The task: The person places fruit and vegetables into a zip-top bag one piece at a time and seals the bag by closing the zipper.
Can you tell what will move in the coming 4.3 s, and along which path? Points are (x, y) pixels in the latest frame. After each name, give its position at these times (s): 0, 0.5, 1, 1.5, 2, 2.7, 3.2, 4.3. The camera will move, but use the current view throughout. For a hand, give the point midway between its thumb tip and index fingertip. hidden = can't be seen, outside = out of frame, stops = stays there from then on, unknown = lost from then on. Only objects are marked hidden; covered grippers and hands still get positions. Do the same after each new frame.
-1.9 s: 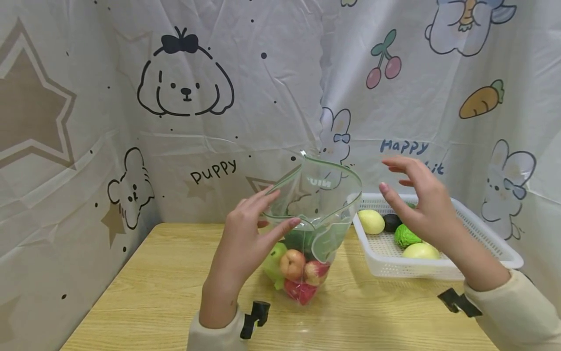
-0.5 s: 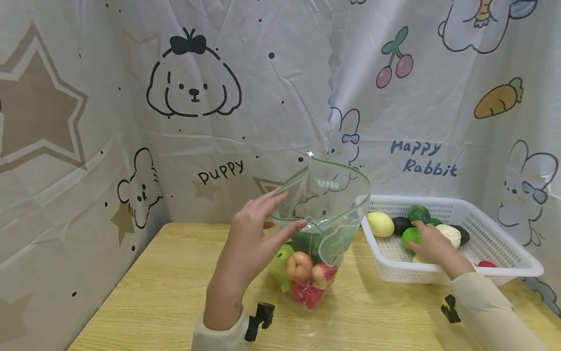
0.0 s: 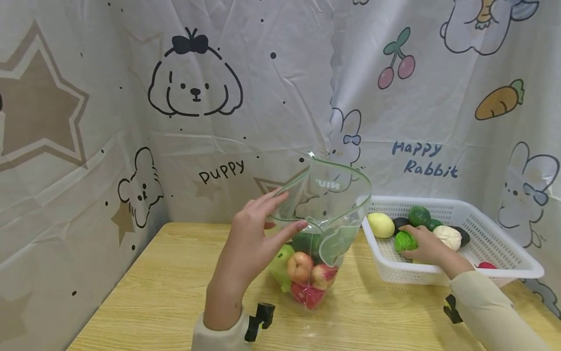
bright green bumpy vegetable: (406, 242) (405, 242) (406, 225) (412, 179) (367, 167) (341, 195) (291, 240) (291, 240)
right hand: (390, 239) (389, 239) (391, 220) (400, 180) (358, 172) (328, 193) (330, 198) (372, 181)

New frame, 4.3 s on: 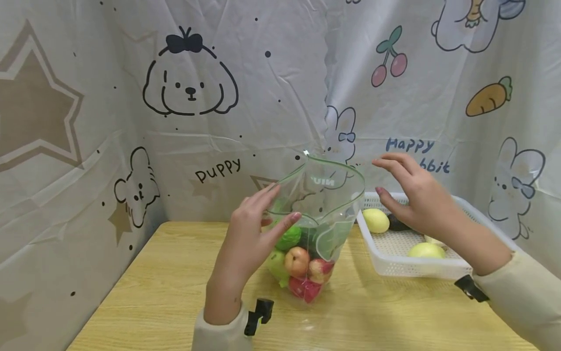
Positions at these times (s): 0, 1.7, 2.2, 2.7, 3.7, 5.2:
cream-white round vegetable: (433, 240) hidden hidden (441, 209) (355, 148) (318, 245)
left hand: (284, 199) (284, 200) (284, 200) (282, 200) (286, 213) (281, 214)

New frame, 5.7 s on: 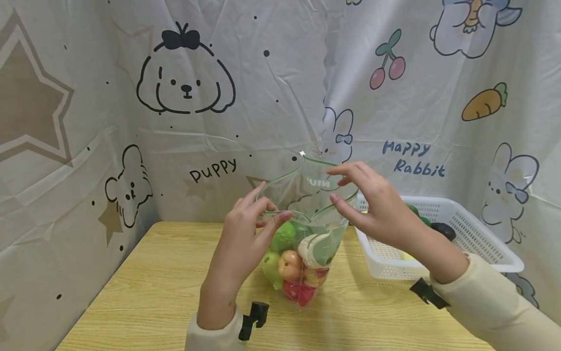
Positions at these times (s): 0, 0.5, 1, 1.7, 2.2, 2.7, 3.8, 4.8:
dark green lime: (412, 211) (412, 211) (412, 211) (410, 216) (407, 217) hidden (350, 167) (310, 213)
right hand: (322, 185) (349, 173) (386, 167) (390, 202) (391, 209) unknown

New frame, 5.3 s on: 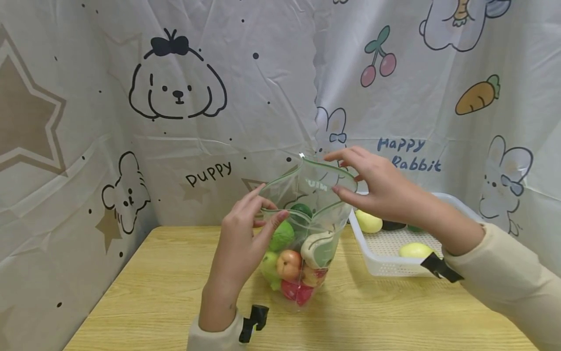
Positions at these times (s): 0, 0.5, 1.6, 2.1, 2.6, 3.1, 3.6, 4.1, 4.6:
small red fruit: hidden hidden hidden hidden (453, 223) (406, 169) (353, 156) (328, 172) (297, 223)
right hand: (322, 174) (371, 155) unknown

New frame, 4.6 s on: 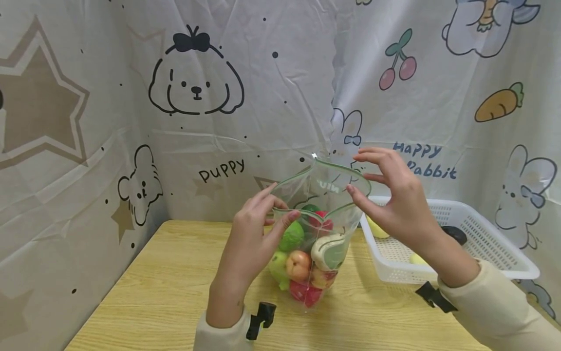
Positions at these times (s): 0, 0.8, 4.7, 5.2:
black avocado: (455, 235) hidden (455, 237) (429, 195)
right hand: (344, 175) (377, 181) (438, 237) (408, 194)

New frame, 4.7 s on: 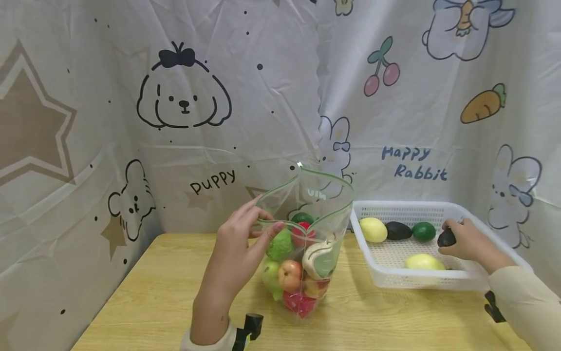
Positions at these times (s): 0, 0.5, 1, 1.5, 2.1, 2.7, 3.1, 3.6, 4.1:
black avocado: (447, 238) (415, 198) (365, 169) (336, 183) (333, 191) (334, 193) (335, 192) (279, 258) (279, 258)
right hand: (430, 238) (395, 197) (347, 171) (319, 186) (315, 192) (312, 193) (313, 195) (318, 200) (321, 200)

